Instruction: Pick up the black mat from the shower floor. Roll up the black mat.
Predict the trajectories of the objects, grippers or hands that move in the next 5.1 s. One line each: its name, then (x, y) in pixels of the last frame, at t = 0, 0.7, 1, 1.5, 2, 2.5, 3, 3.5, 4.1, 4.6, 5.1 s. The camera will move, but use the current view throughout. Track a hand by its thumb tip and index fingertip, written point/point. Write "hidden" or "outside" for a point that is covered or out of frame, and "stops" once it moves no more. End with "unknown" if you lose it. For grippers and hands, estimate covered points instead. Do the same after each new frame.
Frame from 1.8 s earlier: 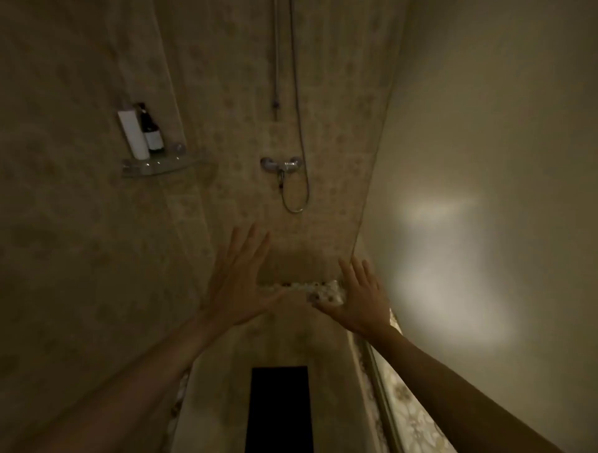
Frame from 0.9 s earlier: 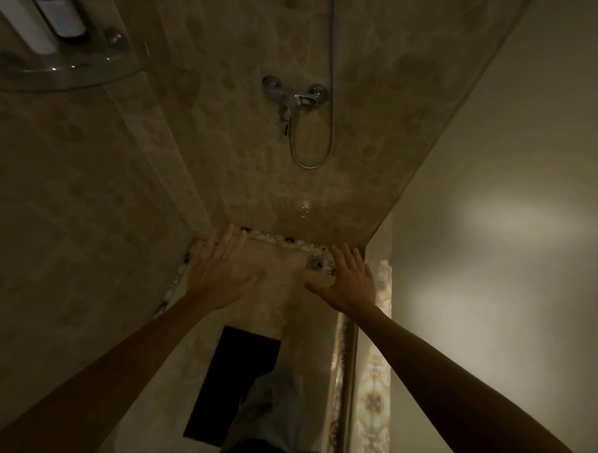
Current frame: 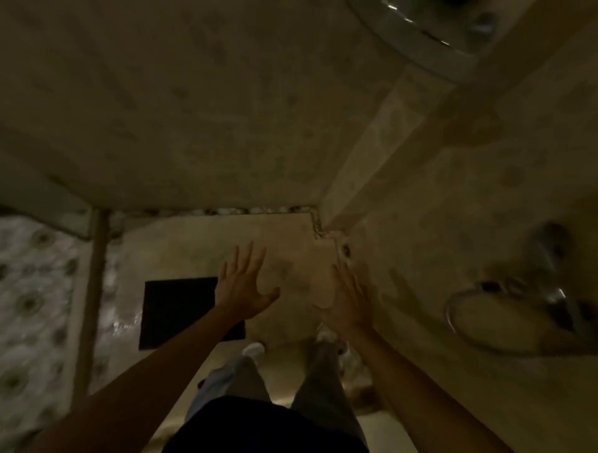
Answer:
left hand: (281, 287)/(261, 244) (245, 329)/(197, 337) (232, 328)/(192, 340) (214, 321)/(185, 323) (248, 310)/(227, 304) (237, 311)/(231, 312) (230, 321)/(222, 317) (226, 317)/(218, 318) (212, 315)/(206, 315) (215, 312)/(204, 310) (205, 312)/(194, 312)
right hand: (310, 302)/(335, 266) (267, 296)/(245, 256) (249, 293)/(223, 269) (232, 284)/(204, 286) (246, 288)/(224, 294) (235, 286)/(232, 287) (221, 285)/(221, 286) (220, 286)/(215, 288) (214, 294)/(207, 295) (206, 292)/(200, 291) (211, 298)/(201, 296)

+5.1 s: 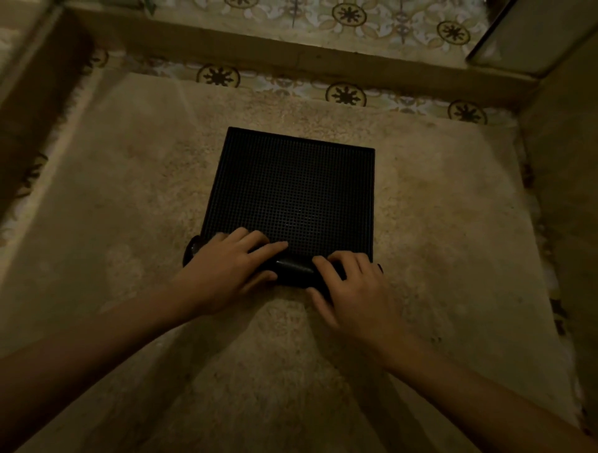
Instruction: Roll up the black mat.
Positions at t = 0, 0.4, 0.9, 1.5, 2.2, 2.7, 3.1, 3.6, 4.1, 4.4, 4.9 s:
black rubber mat: (292, 211) (294, 202) (296, 194) (298, 179) (301, 170) (303, 160) (306, 149) (303, 139) (302, 162) (306, 121) hidden
left hand: (277, 269)/(283, 239) (276, 265)/(278, 232) (277, 227)/(287, 202) (283, 199)/(290, 168) (285, 185)/(284, 153) (289, 169)/(298, 123) (300, 149)/(307, 96) (282, 148)/(296, 103) (276, 164)/(287, 123) (263, 113)/(284, 56) unknown
right hand: (314, 289)/(324, 260) (319, 248)/(316, 225) (327, 248)/(324, 212) (328, 223)/(325, 186) (338, 191)/(331, 157) (321, 165)/(323, 138) (333, 169)/(328, 116) (330, 156)/(327, 109) (330, 180)/(327, 127) (364, 140)/(352, 65) unknown

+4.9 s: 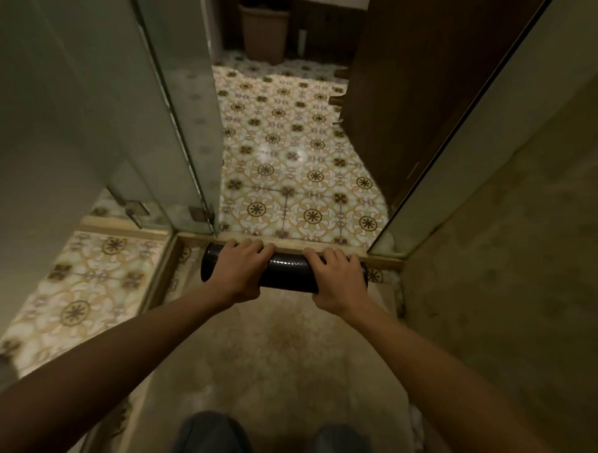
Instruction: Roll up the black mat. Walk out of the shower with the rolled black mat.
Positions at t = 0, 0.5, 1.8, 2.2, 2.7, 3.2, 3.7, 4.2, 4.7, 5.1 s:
black rubber mat: (285, 271) (273, 188) outside outside outside outside outside outside outside outside
left hand: (256, 289)/(267, 254) (202, 228)/(235, 149) (310, 0)/outside (298, 4)/outside outside outside outside outside outside outside
right hand: (316, 295)/(310, 254) (351, 249)/(332, 151) (421, 23)/outside (373, 16)/outside outside outside outside outside outside outside

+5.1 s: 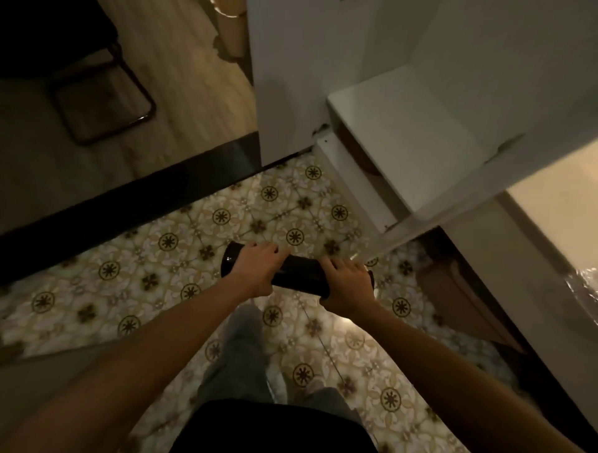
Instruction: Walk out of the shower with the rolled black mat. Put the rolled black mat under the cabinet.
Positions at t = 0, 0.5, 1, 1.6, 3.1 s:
black rubber mat: (299, 274) (302, 176) (331, 157) (344, 160) (345, 157)
left hand: (272, 286)/(284, 254) (280, 178)/(296, 162) (313, 154)/(330, 143) (330, 155)/(345, 150) (330, 157)/(348, 143)
right hand: (324, 303)/(321, 264) (312, 201)/(321, 175) (335, 173)/(346, 161) (342, 173)/(353, 162) (345, 171)/(358, 158)

